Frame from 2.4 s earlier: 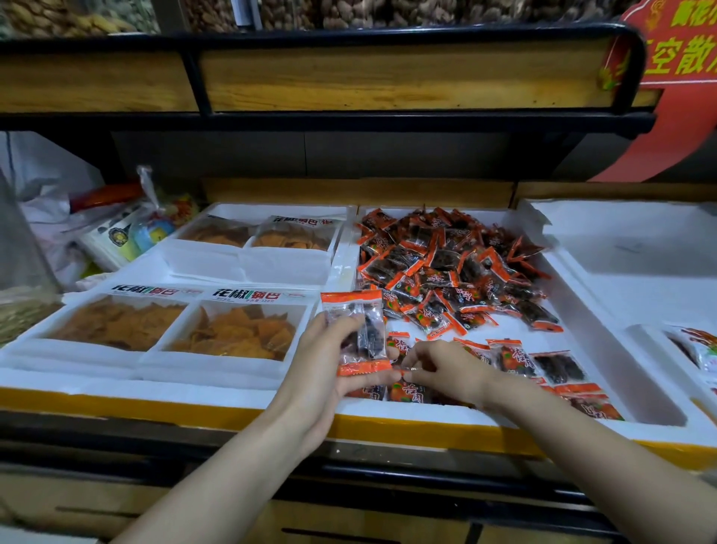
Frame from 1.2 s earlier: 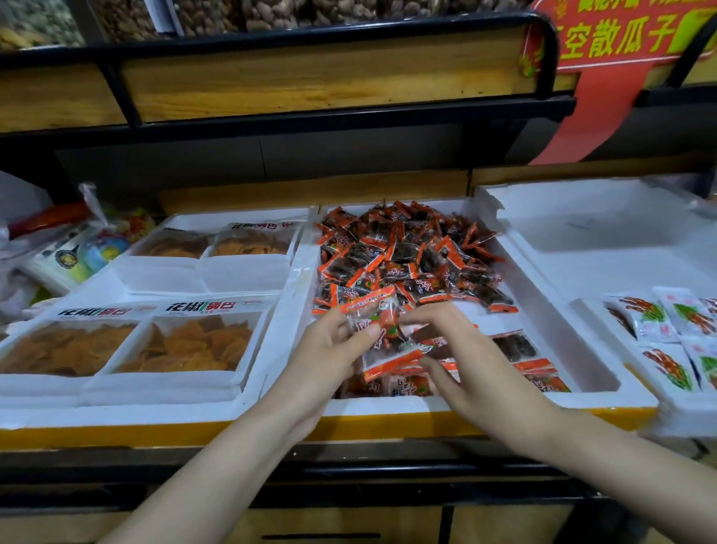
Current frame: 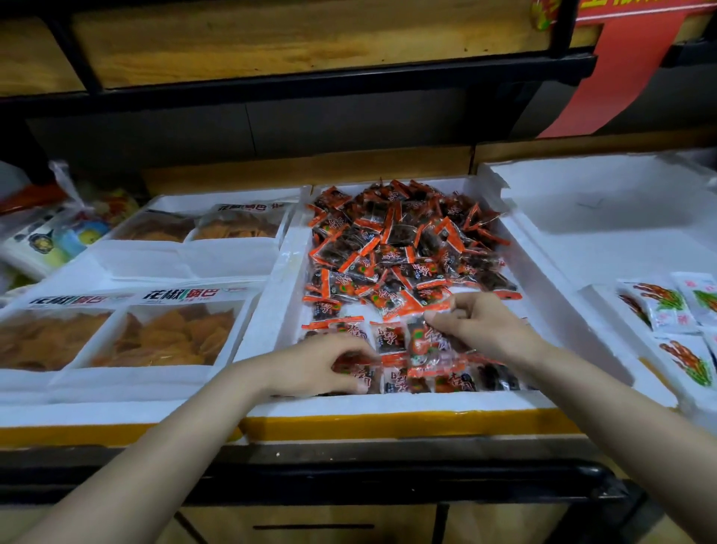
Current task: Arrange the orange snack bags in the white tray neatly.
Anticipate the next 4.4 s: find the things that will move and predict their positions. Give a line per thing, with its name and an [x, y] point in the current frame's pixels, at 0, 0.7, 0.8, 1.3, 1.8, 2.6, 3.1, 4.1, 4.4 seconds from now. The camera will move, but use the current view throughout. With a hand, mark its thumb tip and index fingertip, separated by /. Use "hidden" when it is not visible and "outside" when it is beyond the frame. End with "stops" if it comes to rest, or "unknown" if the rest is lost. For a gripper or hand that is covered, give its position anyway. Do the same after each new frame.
orange snack bag: [431, 340] [399, 376] stops
orange snack bag: hidden [383, 296] [383, 296] [381, 290] [383, 287] [374, 244] [347, 246] [337, 233] [336, 230]
orange snack bag: hidden hidden hidden hidden [346, 285] [357, 263] hidden hidden hidden
orange snack bag: hidden hidden hidden hidden hidden [376, 294] [376, 296] [362, 248] [359, 249]
left hand: [371, 383]/[385, 357] [373, 375]/[373, 344] [371, 344]/[370, 309] [348, 282]/[325, 253] [358, 297]/[337, 279] [364, 221]/[369, 228] [370, 243]/[366, 236] [369, 224]/[355, 228] [367, 219]/[349, 215]
right hand: [421, 314]/[446, 323] [394, 354]/[395, 346] [396, 319]/[398, 315] [375, 306]/[386, 280] [377, 302]/[394, 285] [376, 242]/[378, 241] [375, 301]/[384, 269] [362, 243]/[361, 217] [402, 299]/[411, 279]

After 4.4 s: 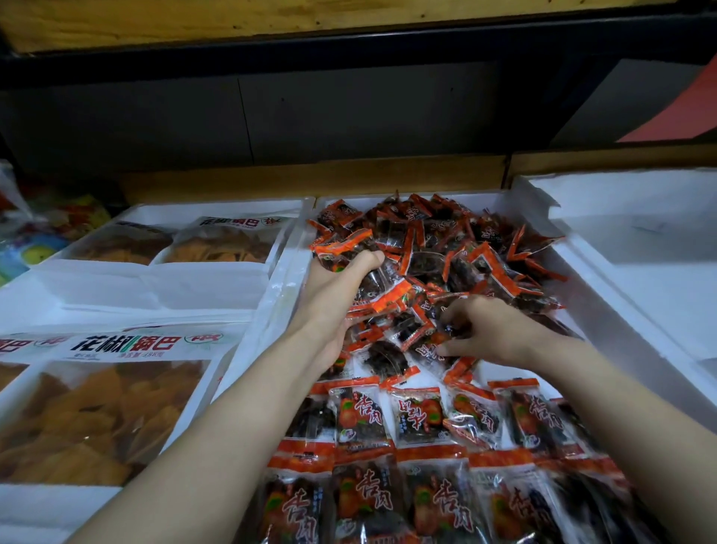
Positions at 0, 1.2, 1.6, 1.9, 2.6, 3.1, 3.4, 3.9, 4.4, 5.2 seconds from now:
orange snack bag: [347, 260] [333, 255] [324, 242] [323, 241] [324, 245] [343, 267] [347, 261] [364, 270] [368, 261] [403, 298]
orange snack bag: [379, 286] [358, 281] [353, 269] [353, 268] [355, 274] [381, 278] [419, 266] [415, 259] [389, 329] [530, 484]
orange snack bag: [446, 342] [442, 275] [341, 373] [308, 414] stops
left hand: [393, 248]/[364, 237] [366, 244]/[317, 237] [362, 236]/[316, 232] [358, 235]/[317, 231] [374, 231]/[321, 227] [379, 220]/[352, 241] [373, 247]/[344, 224] [413, 282]/[382, 244] [405, 289]/[374, 234] [449, 292]/[404, 256]
right hand: [432, 352]/[442, 322] [442, 264]/[442, 265] [336, 350]/[352, 357] [319, 383]/[322, 364] [337, 344]/[335, 315] [361, 299]/[380, 241] [408, 253]/[398, 261] [408, 259]/[418, 266] [376, 341]/[403, 338] [506, 453]/[544, 468]

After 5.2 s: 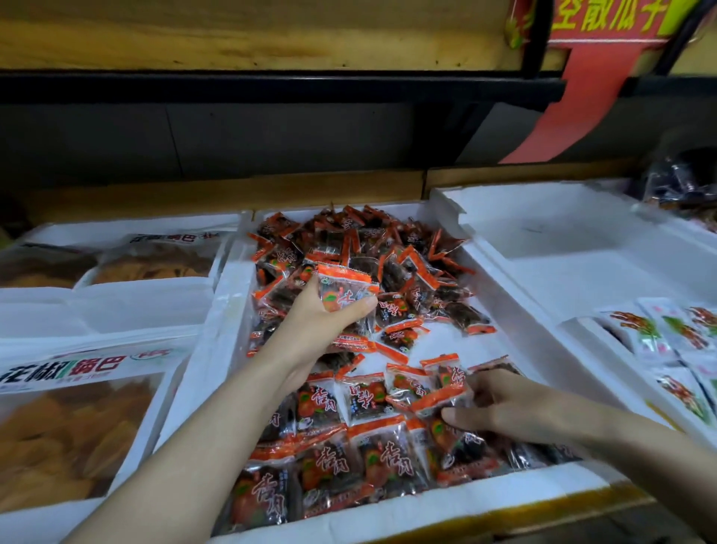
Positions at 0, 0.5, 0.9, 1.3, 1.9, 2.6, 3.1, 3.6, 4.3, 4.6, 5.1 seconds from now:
orange snack bag: [345, 296] [364, 319] [390, 334] [418, 316] [439, 383] [508, 438] [505, 437] [505, 437] hidden hidden hidden
orange snack bag: hidden hidden hidden [353, 316] [393, 335] [374, 340] [396, 349] [517, 357] [507, 430] [508, 431] [506, 437]
orange snack bag: [454, 432] [446, 450] stops
left hand: [382, 287]/[343, 261] [397, 296]/[385, 285] [431, 327]/[395, 301] [399, 314]/[380, 314] [447, 361]/[396, 312] [402, 313]/[375, 296] [417, 316]/[412, 313] [495, 306]/[509, 318] [525, 446]/[512, 385] [523, 443]/[510, 380] [436, 339]/[423, 312]
right hand: [435, 412]/[463, 417] [435, 415]/[436, 387] [409, 324]/[411, 330] [433, 304]/[429, 322] [429, 392]/[417, 362] [489, 414]/[512, 419] [484, 366]/[488, 337] [509, 330]/[506, 335] [525, 390]/[523, 398] [529, 385]/[511, 384] [458, 314]/[455, 286]

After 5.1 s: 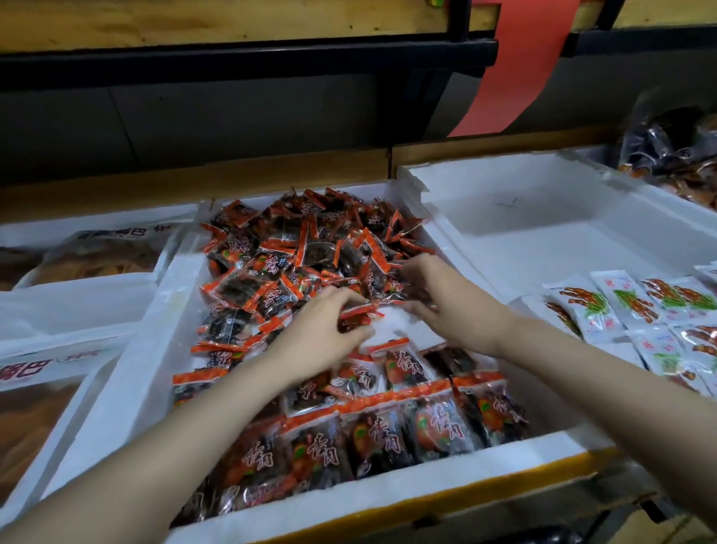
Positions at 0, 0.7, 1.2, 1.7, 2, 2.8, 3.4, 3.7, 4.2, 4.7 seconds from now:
orange snack bag: [356, 319] [353, 287] [308, 298] [298, 301] [283, 293] [282, 290] hidden hidden hidden hidden
orange snack bag: [394, 286] [389, 262] [328, 275] [296, 287] [273, 279] [269, 272] [244, 246] [222, 243] [216, 243] [208, 240]
orange snack bag: hidden [349, 322] [349, 322] [349, 322] [346, 325] [304, 256] [270, 247] [249, 242] [241, 242] [239, 239]
orange snack bag: [283, 345] [283, 345] [283, 345] [283, 345] [283, 345] [283, 345] [283, 345] [278, 342] [285, 314] [293, 313]
left hand: [378, 324]/[369, 297] [361, 288]/[347, 278] [301, 254]/[324, 261] [316, 275]/[310, 270] [292, 259]/[272, 251] [286, 257]/[287, 258] [296, 241]/[282, 233] [272, 231]/[250, 226] [266, 226]/[243, 223] [262, 226]/[237, 223]
right hand: [400, 298]/[399, 269] [385, 249]/[389, 233] [333, 260]/[333, 251] [344, 265]/[343, 262] [344, 332]/[353, 295] [316, 259]/[322, 269] [301, 272]/[313, 282] [281, 331]/[274, 318] [279, 318]/[281, 298] [283, 304]/[299, 298]

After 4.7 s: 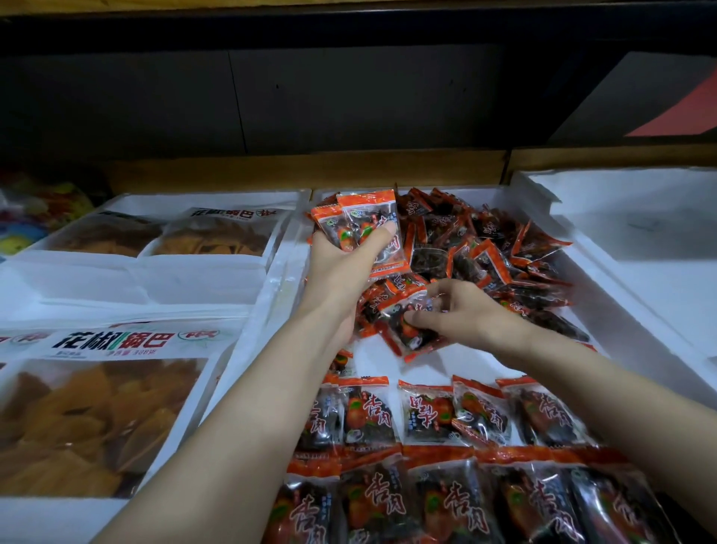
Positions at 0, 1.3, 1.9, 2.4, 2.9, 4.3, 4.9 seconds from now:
orange snack bag: hidden hidden hidden hidden hidden [425, 295] [442, 312]
orange snack bag: [334, 230] [370, 255] [343, 248] [364, 257] [394, 275] [498, 410] [492, 399]
orange snack bag: [373, 232] [407, 260] [440, 301] [431, 401] [435, 411] stops
orange snack bag: [410, 323] [371, 409] stops
left hand: [399, 220]/[362, 215] [423, 266]/[414, 255] [358, 221]/[356, 224] [390, 214]/[372, 225] [406, 242]/[409, 251] [431, 284]/[414, 271] [447, 297]/[423, 277]
right hand: [400, 311]/[416, 306] [438, 237]/[430, 232] [442, 279]/[445, 288] [427, 379]/[428, 366] [433, 292]/[434, 302] [488, 393]/[496, 390] [459, 362]/[457, 356]

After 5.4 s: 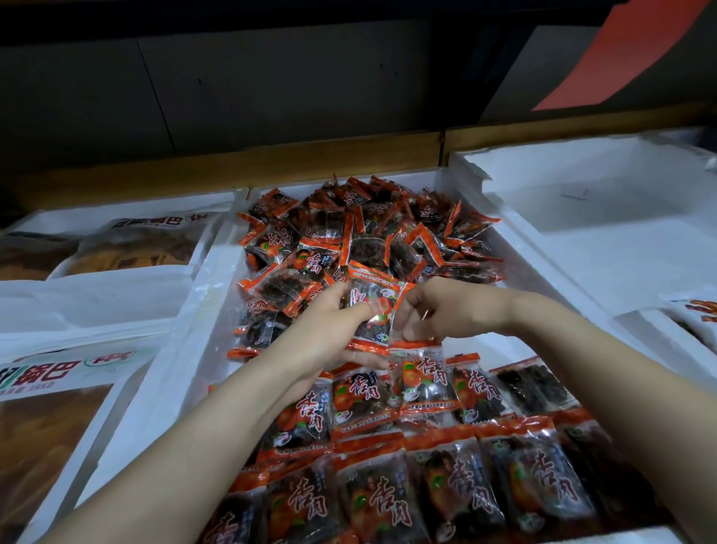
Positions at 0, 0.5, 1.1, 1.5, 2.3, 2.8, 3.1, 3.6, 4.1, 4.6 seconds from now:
orange snack bag: [372, 311] [418, 283] [480, 374] [488, 381] [477, 380] stops
orange snack bag: hidden hidden [358, 321] [358, 321] [291, 296] [295, 274] [286, 268] [280, 261] [277, 255] [272, 265]
orange snack bag: hidden hidden hidden hidden [352, 291] [364, 277] [343, 241] [279, 243] [275, 237] [268, 250]
orange snack bag: hidden hidden hidden hidden hidden hidden [299, 329] [299, 329] [299, 342] [321, 254]
left hand: [382, 300]/[363, 282] [423, 329]/[398, 300] [440, 385]/[408, 335] [444, 395]/[415, 335] [301, 337]/[275, 280] [311, 278]/[294, 272] [286, 244]/[285, 239] [301, 236]/[287, 223] [294, 228]/[277, 218] [286, 235]/[270, 234]
right hand: [400, 329]/[393, 330] [404, 258]/[412, 268] [444, 342]/[453, 348] [450, 344]/[455, 348] [340, 324]/[366, 289] [358, 293]/[370, 266] [350, 225]/[347, 216] [333, 252]/[334, 242] [303, 344]/[303, 310] [331, 267]/[344, 254]

